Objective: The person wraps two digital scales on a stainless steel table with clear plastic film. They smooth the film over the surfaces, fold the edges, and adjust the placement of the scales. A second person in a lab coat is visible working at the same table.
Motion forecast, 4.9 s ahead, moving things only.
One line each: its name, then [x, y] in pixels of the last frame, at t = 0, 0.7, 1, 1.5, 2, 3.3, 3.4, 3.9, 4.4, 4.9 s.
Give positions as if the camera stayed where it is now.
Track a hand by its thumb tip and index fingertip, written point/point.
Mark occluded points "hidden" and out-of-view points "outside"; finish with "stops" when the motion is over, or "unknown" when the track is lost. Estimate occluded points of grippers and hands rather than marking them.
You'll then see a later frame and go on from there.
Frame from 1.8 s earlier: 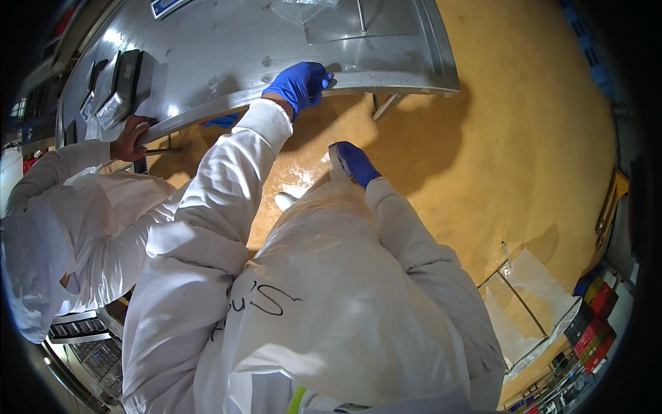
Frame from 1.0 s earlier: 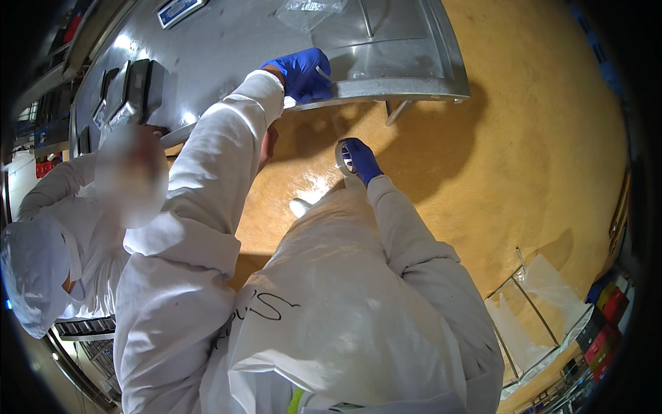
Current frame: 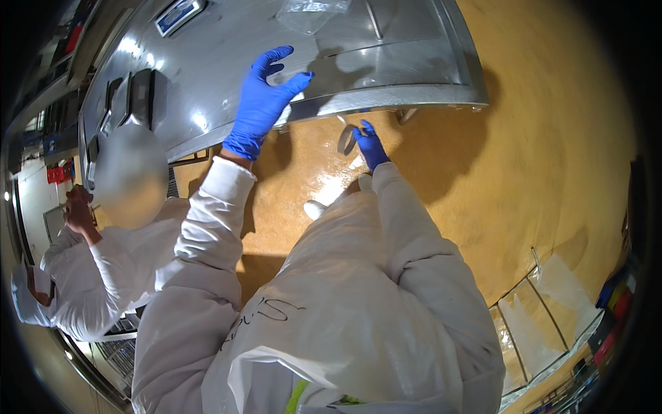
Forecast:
roll of clear tape: [346, 140] [312, 184] [312, 184] [312, 184] [300, 185] hidden hidden [107, 218] hidden hidden
strip of clear tape: hidden hidden hidden hidden hidden [119, 184] [111, 190] [100, 180] [93, 137] [94, 117]
left hand: [304, 80]/[285, 58] [258, 118]/[236, 105] [281, 121]/[233, 100] [273, 168]/[245, 138] [312, 167]/[308, 148] [116, 179]/[123, 169] [109, 186]/[114, 175] [95, 173]/[100, 173] [88, 139]/[87, 139] [84, 121]/[81, 120]
right hand: [352, 133]/[357, 127] [254, 165]/[264, 165] [297, 166]/[298, 167] [383, 115]/[388, 109] [402, 114]/[400, 121] [116, 197]/[117, 190] [108, 201]/[109, 196] [99, 176]/[97, 173] [96, 136]/[98, 133] [94, 119]/[97, 116]

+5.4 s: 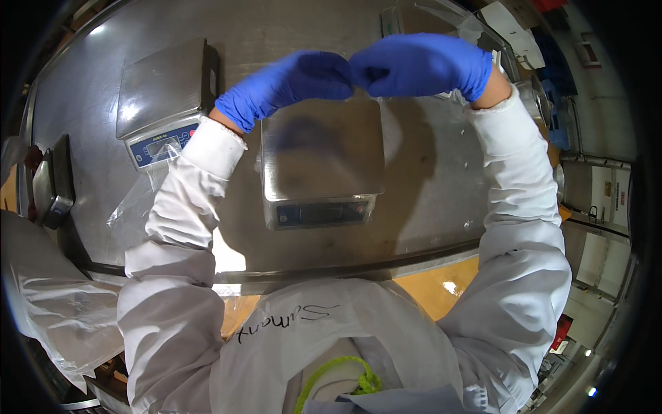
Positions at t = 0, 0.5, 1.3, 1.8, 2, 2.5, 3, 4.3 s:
strip of clear tape: [352, 88] [325, 75] [314, 98] [312, 102] [311, 100] [309, 104] stops
left hand: [346, 91]/[355, 78] [306, 73]/[310, 73] [295, 100]/[294, 96] [293, 106]/[292, 103] [294, 100]/[292, 99] [289, 104]/[288, 106] [285, 105]/[283, 107] [272, 114]/[293, 108]
right hand: [377, 88]/[379, 83] [342, 73]/[341, 72] [338, 95]/[337, 96] [335, 100]/[334, 99] [335, 100]/[334, 99] [332, 103]/[333, 103] [332, 103]/[336, 108] [330, 87]/[318, 114]

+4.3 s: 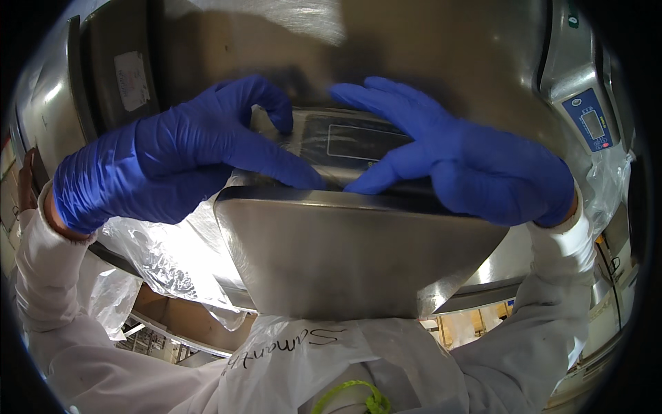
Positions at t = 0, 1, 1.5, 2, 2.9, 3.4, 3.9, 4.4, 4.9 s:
film-wrapped digital scale: [350, 230] [350, 230] [350, 230] [359, 246] [347, 232] [358, 228] [367, 187] hidden hidden
steel digital scale with blue panel: [584, 83] [584, 83] [584, 83] [584, 83] [584, 83] [584, 83] [584, 83] [584, 83] [563, 62]
left hand: [254, 182]/[306, 182] [264, 137]/[299, 117] [339, 188]/[344, 152] [280, 276]/[233, 234] [295, 246]/[243, 226] [254, 244]/[244, 207] [240, 170]/[218, 185] unknown
right hand: [425, 180]/[371, 187] [502, 124]/[460, 183] [525, 159]/[470, 157] [457, 289]/[448, 262] [387, 270]/[432, 245] [438, 272]/[451, 237] [485, 198]/[478, 185] unknown

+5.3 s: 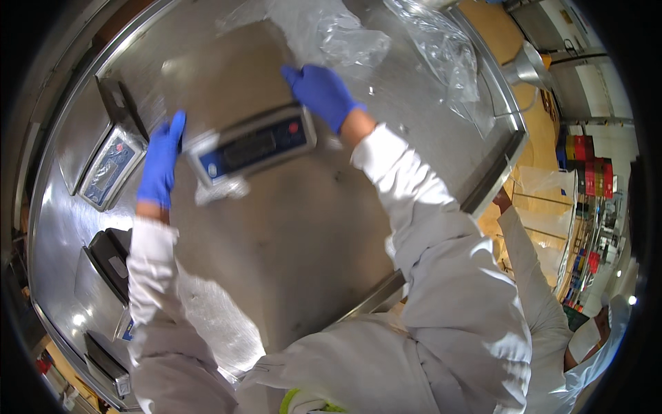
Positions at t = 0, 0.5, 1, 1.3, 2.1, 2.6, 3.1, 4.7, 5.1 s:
steel digital scale with blue panel: [238, 101] [232, 191] [247, 198] [231, 197] [220, 185] [207, 177] [203, 66] [155, 133] [155, 133]
large clear plastic film sheet: [295, 26] [295, 26] [269, 79] [285, 103] [341, 116] [341, 110] [454, 74] [199, 338] [227, 262]
left hand: [181, 113]/[183, 120] [190, 232]/[183, 236] [290, 188]/[255, 150] [294, 194]/[275, 151] [271, 144]/[260, 147] [246, 201]/[221, 183] [221, 83]/[210, 60] [79, 315]/[78, 304] [244, 224]/[245, 200]
right hand: [283, 72]/[300, 87] [354, 148]/[358, 141] [267, 139]/[275, 117] [297, 136]/[291, 139] [417, 102]/[409, 75] [400, 64]/[412, 46] [556, 76]/[553, 76] [254, 360]/[253, 352] [332, 267]/[333, 261]

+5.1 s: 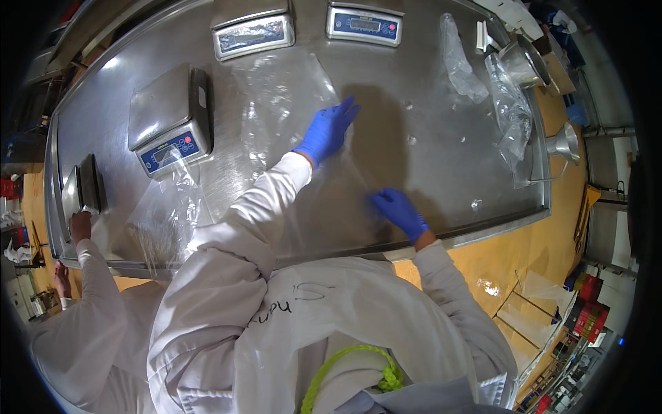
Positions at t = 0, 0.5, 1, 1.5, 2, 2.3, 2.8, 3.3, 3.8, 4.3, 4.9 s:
large clear plastic film sheet: [300, 145] [322, 161] [309, 149] [316, 145] [313, 141] [312, 133] [309, 141] [308, 144] [308, 156] [306, 146] [310, 149]
left hand: [340, 122]/[355, 105] [270, 95]/[260, 90] [247, 76]/[241, 79] [247, 70]/[241, 72] [243, 67]/[238, 69] [231, 58]/[227, 60] [265, 84]/[253, 66] [271, 75]/[262, 60] [281, 179]/[276, 154] [254, 229]/[258, 217] [250, 234]/[256, 225]
right hand: [375, 198]/[375, 199] [381, 93]/[387, 94] [359, 72]/[362, 75] [362, 64]/[364, 62] [360, 56]/[366, 56] [373, 52]/[376, 49] [348, 79]/[358, 61] [333, 73]/[339, 61] [347, 165]/[350, 141] [379, 213]/[375, 205] [385, 218]/[382, 215]

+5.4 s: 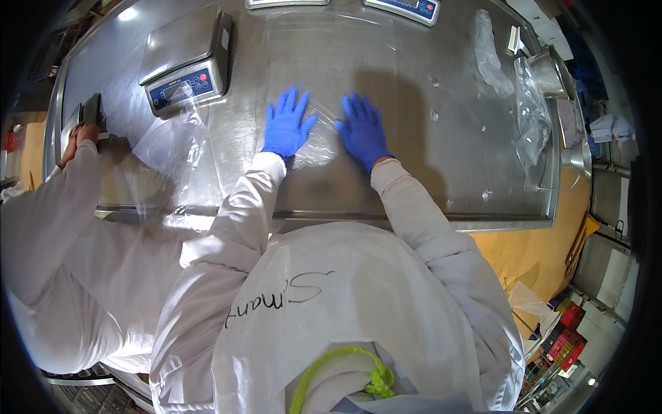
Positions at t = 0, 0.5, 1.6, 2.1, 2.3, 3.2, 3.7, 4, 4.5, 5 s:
steel digital scale with blue panel: [401, 8] [401, 8] [399, 3] [358, 32] [332, 53] [328, 68] [321, 82] [322, 82] [321, 75] [326, 75]
large clear plastic film sheet: [329, 109] [330, 106] [329, 172] stops
left hand: [312, 121]/[305, 96] [324, 67]/[312, 46] outside [300, 41]/[302, 34] [279, 70]/[278, 61] [277, 69]/[280, 76] [277, 78]/[275, 78] [278, 78]/[276, 77] [276, 76]/[274, 76] [283, 74]/[280, 73]
right hand: [347, 125]/[353, 103] [353, 77]/[364, 57] outside [420, 56]/[412, 63] [397, 68]/[391, 81] [377, 64]/[384, 84] [373, 70]/[380, 92] [375, 70]/[381, 94] [373, 70]/[381, 95] [379, 69]/[387, 94]

